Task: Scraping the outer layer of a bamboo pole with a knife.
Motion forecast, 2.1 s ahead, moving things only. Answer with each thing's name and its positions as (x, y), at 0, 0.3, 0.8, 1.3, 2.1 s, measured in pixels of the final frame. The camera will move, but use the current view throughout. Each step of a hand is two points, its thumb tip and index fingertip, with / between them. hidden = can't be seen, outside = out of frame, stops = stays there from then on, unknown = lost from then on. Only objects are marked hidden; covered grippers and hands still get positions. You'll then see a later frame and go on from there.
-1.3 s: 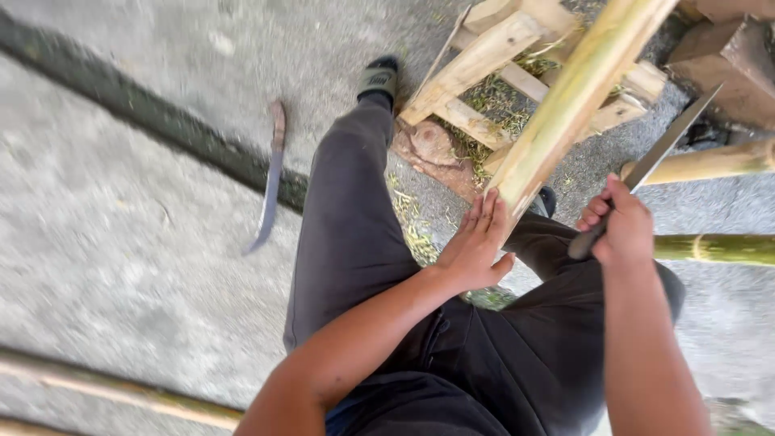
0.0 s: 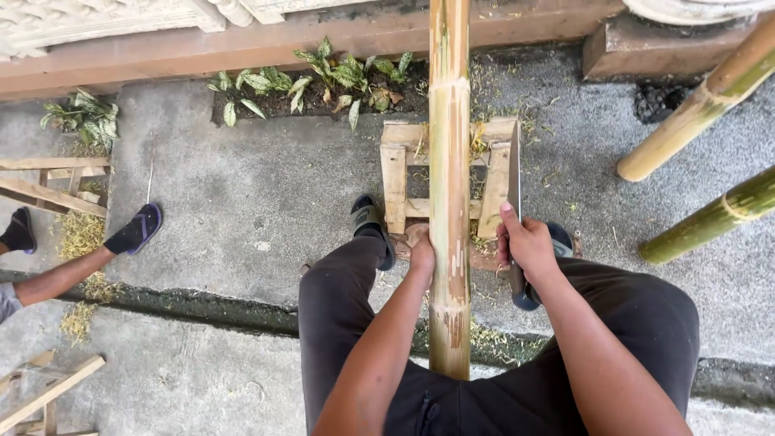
long knife with dark handle: (515, 203) (533, 202) (492, 284) (495, 304) (491, 286)
pale, partly scraped bamboo pole: (449, 182) (448, 191) (462, 196) stops
left hand: (423, 230)/(441, 239) (468, 335)/(449, 324) (452, 256)/(446, 253) (461, 272)/(450, 253) (456, 254)/(445, 245)
right hand: (505, 207)/(501, 233) (512, 214)/(514, 230) (485, 292)/(525, 293) (479, 316)/(523, 314) (473, 301)/(515, 301)

